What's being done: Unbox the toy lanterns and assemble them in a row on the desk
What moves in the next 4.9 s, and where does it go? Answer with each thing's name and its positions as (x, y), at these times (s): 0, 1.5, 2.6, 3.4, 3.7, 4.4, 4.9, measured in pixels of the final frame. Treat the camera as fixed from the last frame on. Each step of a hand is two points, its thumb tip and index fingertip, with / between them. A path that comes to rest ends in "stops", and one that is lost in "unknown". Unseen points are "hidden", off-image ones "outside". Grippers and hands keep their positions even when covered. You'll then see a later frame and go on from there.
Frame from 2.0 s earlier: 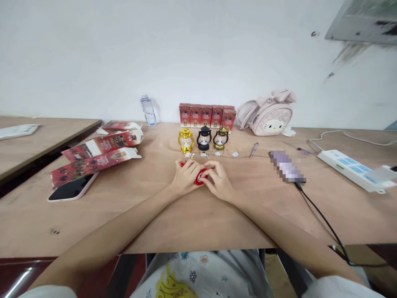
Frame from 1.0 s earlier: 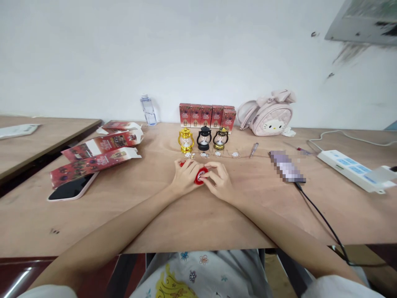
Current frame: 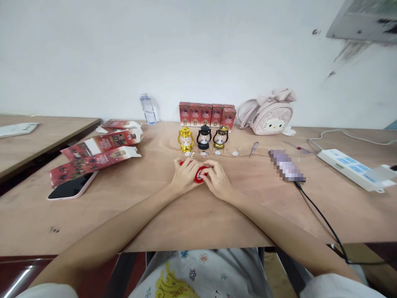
red toy lantern: (195, 171) (195, 171) (194, 170) (194, 170) (194, 169) (189, 162) (189, 163)
left hand: (206, 174)/(202, 167) (204, 173)/(203, 165) (204, 172)/(202, 166) (203, 172)/(201, 165) (203, 172)/(200, 165) (200, 169)/(206, 166) (197, 165)/(200, 160)
right hand: (202, 175)/(201, 175) (203, 177)/(199, 177) (204, 176)/(199, 177) (205, 176)/(202, 178) (211, 167)/(212, 171) (204, 179)/(201, 177) (200, 189)/(207, 189)

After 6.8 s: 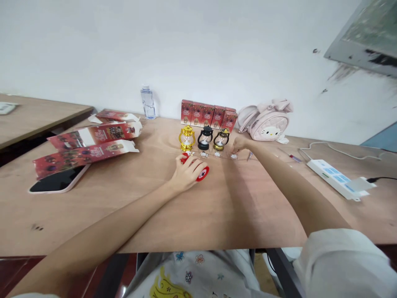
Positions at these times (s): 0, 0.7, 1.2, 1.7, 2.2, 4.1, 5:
red toy lantern: (195, 166) (195, 167) (207, 173) (243, 144) (233, 141) (240, 140) (240, 140)
red cardboard lantern box: (229, 122) (229, 122) (229, 122) (229, 122) (229, 122) (214, 143) (209, 163)
left hand: (202, 170)/(205, 165) (202, 171)/(206, 167) (210, 192)/(218, 198) (205, 182)/(210, 177) (205, 182)/(210, 177) (201, 162)/(199, 151) (198, 158)/(197, 153)

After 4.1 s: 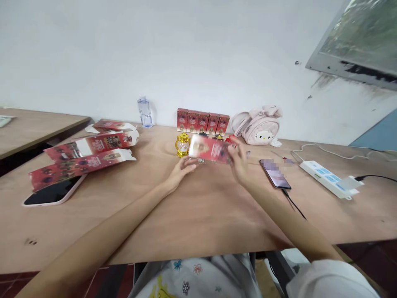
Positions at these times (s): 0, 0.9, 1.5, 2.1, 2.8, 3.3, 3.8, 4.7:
red cardboard lantern box: (210, 149) (206, 168) (199, 161) (193, 157) (200, 161) (200, 161) (201, 164) (200, 160)
left hand: (197, 167)/(195, 157) (195, 164)/(194, 159) (185, 155)/(189, 159) (179, 152)/(187, 156) (186, 156)/(188, 157) (189, 160)/(189, 157) (192, 162)/(191, 158) (189, 160)/(190, 158)
right hand: (228, 149)/(228, 140) (218, 177)/(216, 165) (227, 178)/(222, 166) (221, 170)/(221, 161) (219, 170)/(219, 179) (215, 174)/(221, 155) (217, 174)/(216, 171) (230, 163)/(228, 164)

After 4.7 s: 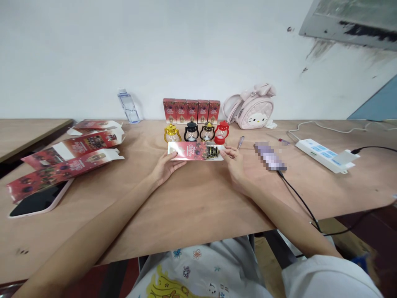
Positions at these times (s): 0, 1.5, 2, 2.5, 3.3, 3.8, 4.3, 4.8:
red cardboard lantern box: (189, 151) (182, 162) (188, 163) (195, 166) (200, 170) (194, 156) (194, 154) (194, 159)
bronze toy lantern: (212, 152) (234, 154) stops
left hand: (178, 153)/(179, 150) (165, 146)/(178, 147) (173, 151)/(179, 148) (179, 157)/(181, 150) (174, 163)/(184, 151) (171, 150)/(178, 147) (174, 151)/(176, 144) (180, 158)/(176, 154)
right hand: (221, 151)/(220, 152) (245, 142)/(246, 138) (210, 161)/(191, 175) (207, 161)/(198, 164) (211, 162)/(203, 167) (221, 149)/(205, 155) (212, 159)/(210, 155) (214, 157)/(213, 154)

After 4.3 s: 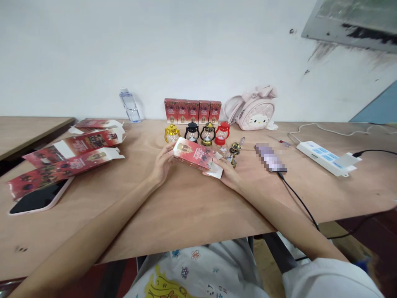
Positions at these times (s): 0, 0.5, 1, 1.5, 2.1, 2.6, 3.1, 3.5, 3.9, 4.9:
red cardboard lantern box: (194, 155) (195, 160) (194, 162) (194, 158) (194, 159) (193, 160) (195, 157) (195, 153) (196, 153) (187, 159)
left hand: (175, 151)/(177, 145) (180, 159)/(176, 154) (177, 152)/(174, 158) (175, 154)/(176, 147) (182, 160)/(174, 156) (179, 157)/(170, 158) (183, 164)/(180, 153) (184, 164)/(174, 155) (184, 164)/(168, 158) (176, 152)/(172, 150)

